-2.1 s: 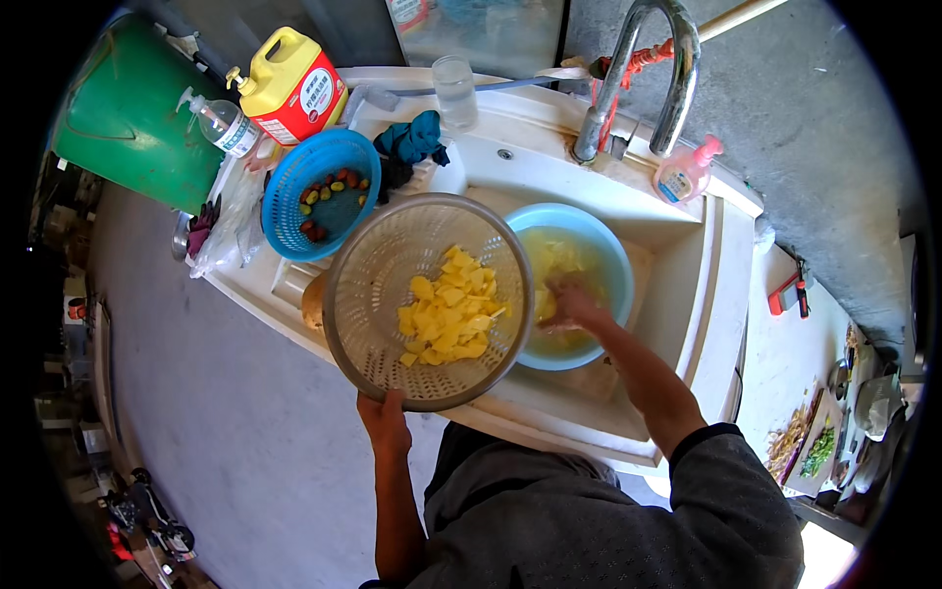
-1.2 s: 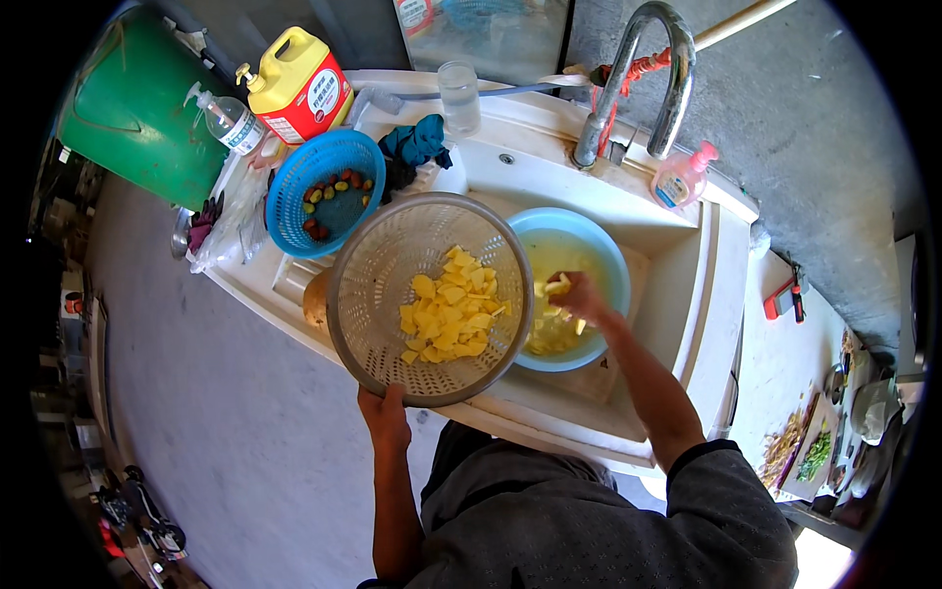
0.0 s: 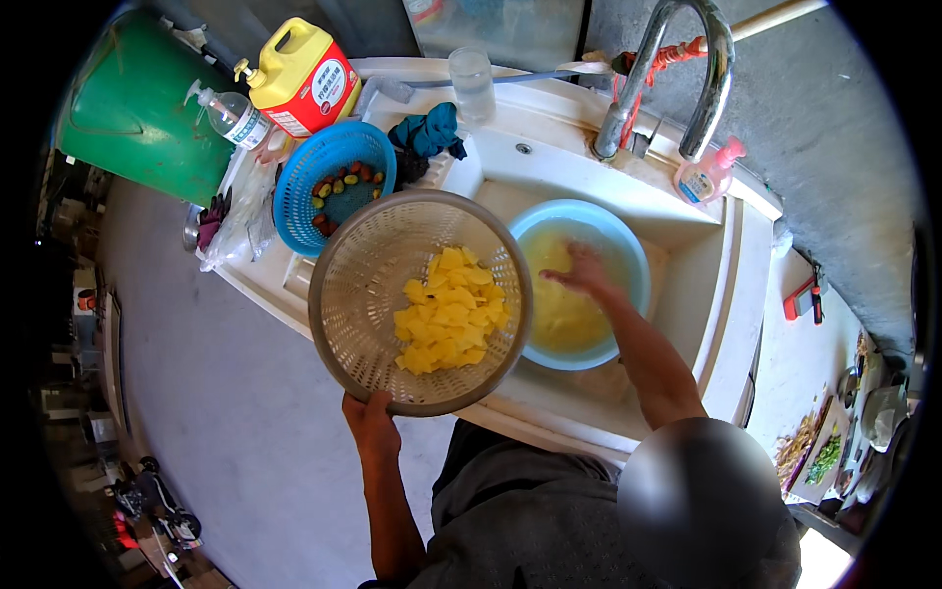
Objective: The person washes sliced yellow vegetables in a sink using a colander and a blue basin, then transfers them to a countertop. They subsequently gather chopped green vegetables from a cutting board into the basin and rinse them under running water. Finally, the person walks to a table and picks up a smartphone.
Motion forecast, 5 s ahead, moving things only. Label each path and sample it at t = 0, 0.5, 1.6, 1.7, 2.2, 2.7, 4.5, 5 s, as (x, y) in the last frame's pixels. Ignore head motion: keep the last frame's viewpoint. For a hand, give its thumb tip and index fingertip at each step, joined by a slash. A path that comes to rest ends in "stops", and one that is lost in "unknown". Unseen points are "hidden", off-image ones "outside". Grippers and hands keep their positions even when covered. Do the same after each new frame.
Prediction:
right hand: (544, 277)/(568, 240) (539, 325)/(531, 290) (447, 302)/(437, 260) (424, 321)/(411, 272) (559, 271)/(569, 233) (556, 336)/(554, 295) (532, 198)/(520, 204) (528, 278)/(540, 245)

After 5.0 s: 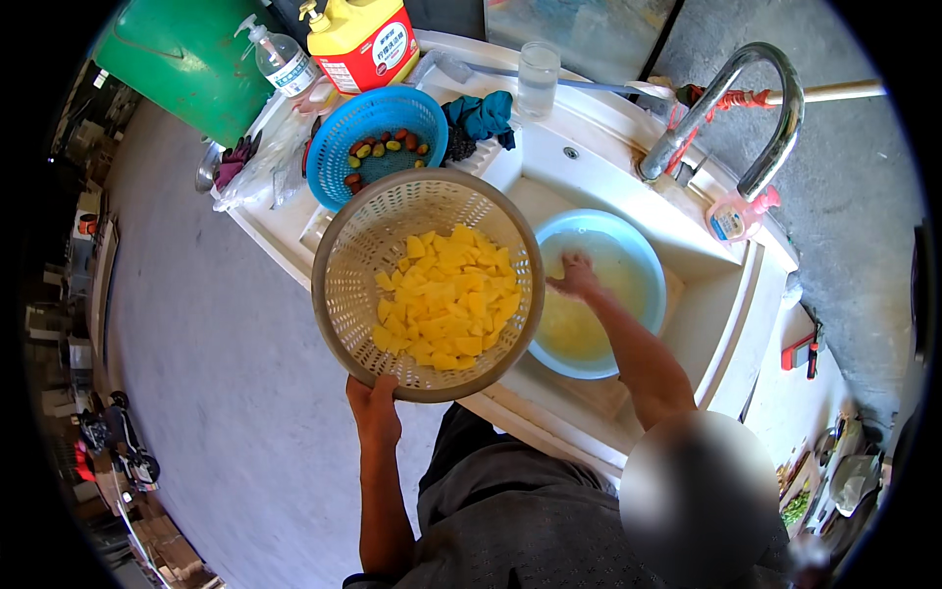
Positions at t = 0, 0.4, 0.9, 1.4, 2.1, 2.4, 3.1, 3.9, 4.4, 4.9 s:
handful of yellow vegetable slices: hidden hidden (557, 332) (588, 284) hidden hidden hidden hidden hidden hidden
handful of yellow vegetable slices: hidden hidden hidden hidden hidden hidden (573, 329) (598, 293) hidden hidden
right hand: (544, 281)/(560, 251) (542, 328)/(544, 296) (545, 337)/(549, 317) (577, 286)/(578, 274) (493, 225)/(485, 217) (569, 259)/(579, 237) (566, 338)/(567, 323) (584, 290)/(583, 279) (494, 249)/(484, 226) (577, 269)/(600, 248)

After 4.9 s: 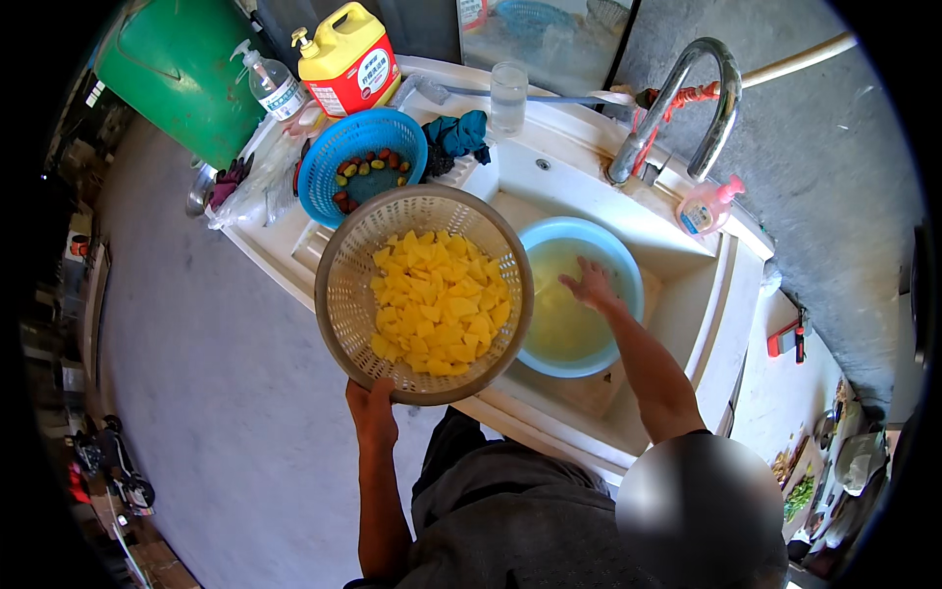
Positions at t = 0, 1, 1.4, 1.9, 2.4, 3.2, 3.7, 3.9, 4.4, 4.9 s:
handful of yellow vegetable slices: hidden hidden (542, 339) (587, 277) hidden hidden hidden hidden hidden hidden
handful of yellow vegetable slices: hidden hidden hidden hidden hidden hidden (556, 343) (569, 316) (503, 262) hidden
right hand: (559, 277)/(580, 256) (535, 343)/(534, 323) (539, 344)/(537, 333) (568, 271)/(566, 267) (477, 240)/(468, 229) (572, 343)/(572, 322) (556, 349)/(550, 340) (561, 325)/(558, 315) (493, 274)/(489, 245) (561, 232)/(562, 228)

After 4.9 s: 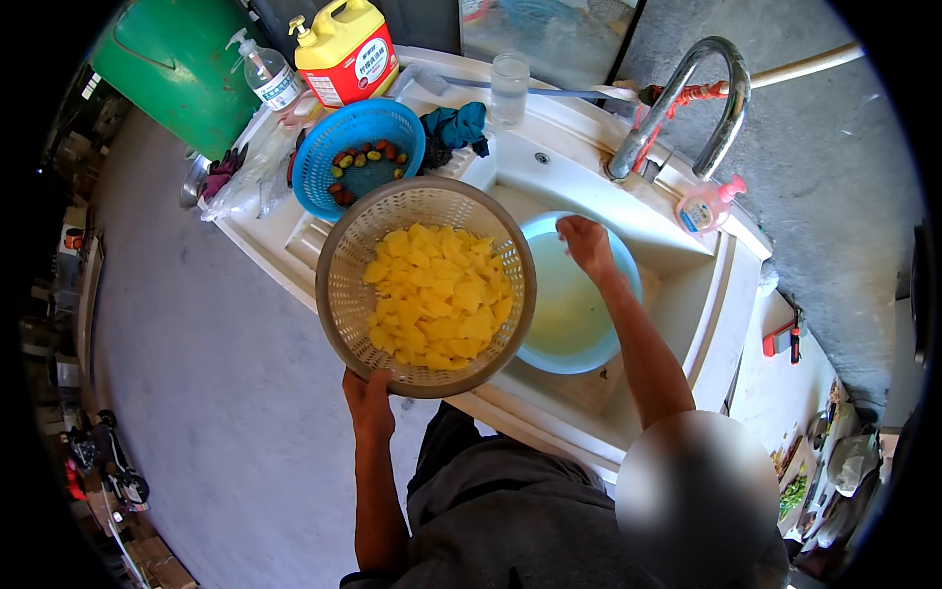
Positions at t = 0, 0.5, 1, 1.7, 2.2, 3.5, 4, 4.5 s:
right hand: (559, 227)/(560, 223) (548, 284)/(566, 261) (525, 313)/(522, 298) (533, 343)/(531, 335) (521, 362)/(532, 346) (476, 267)/(470, 235) (554, 294)/(559, 260) (552, 334)/(554, 323)

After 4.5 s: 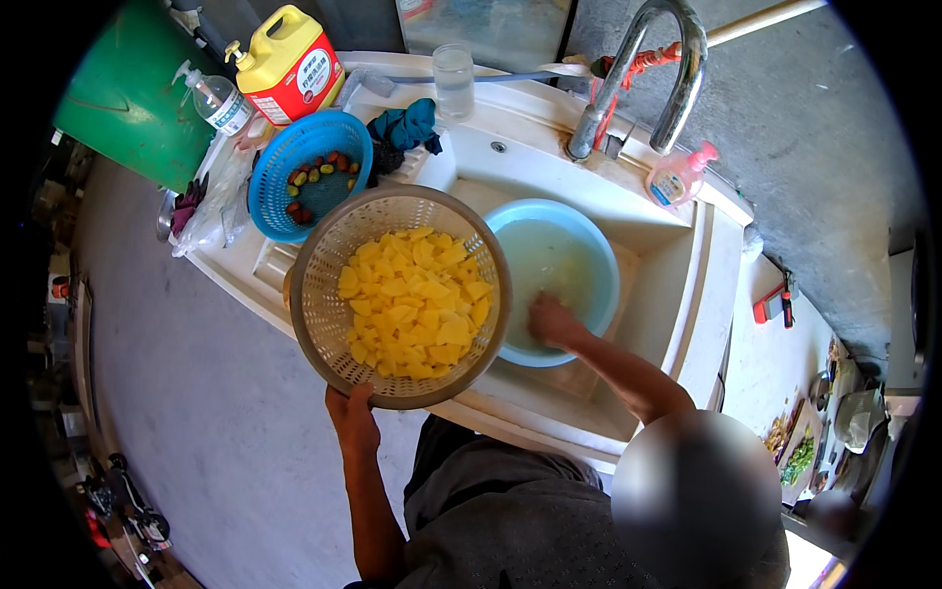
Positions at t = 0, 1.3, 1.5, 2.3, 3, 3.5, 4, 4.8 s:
handful of yellow vegetable slices: hidden (532, 338) (551, 274) hidden hidden hidden hidden hidden
right hand: (533, 324)/(534, 312) (520, 342)/(537, 338) (520, 279)/(534, 280) (543, 274)/(561, 249) (502, 286)/(506, 256) (517, 326)/(509, 320) (515, 357)/(523, 344) (416, 307)/(411, 267)

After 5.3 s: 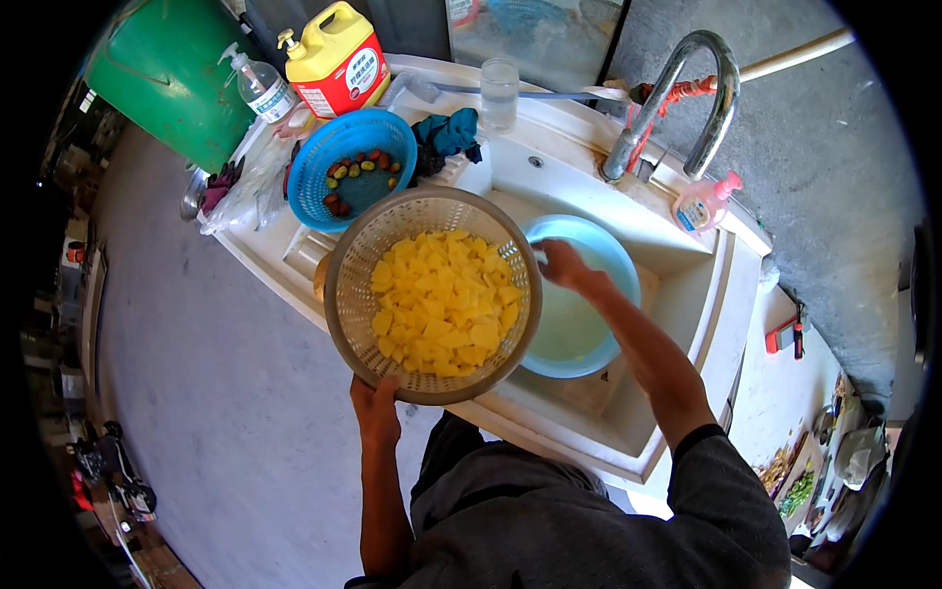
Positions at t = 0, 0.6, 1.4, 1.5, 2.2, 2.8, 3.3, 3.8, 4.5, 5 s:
right hand: (537, 264)/(530, 244) (576, 305)/(569, 290) (568, 350)/(564, 352) (568, 348)/(565, 350) (515, 283)/(504, 269) (571, 289)/(567, 265) (584, 303)/(582, 290) (531, 310)/(526, 302) (538, 353)/(541, 354) (552, 374)/(553, 365)

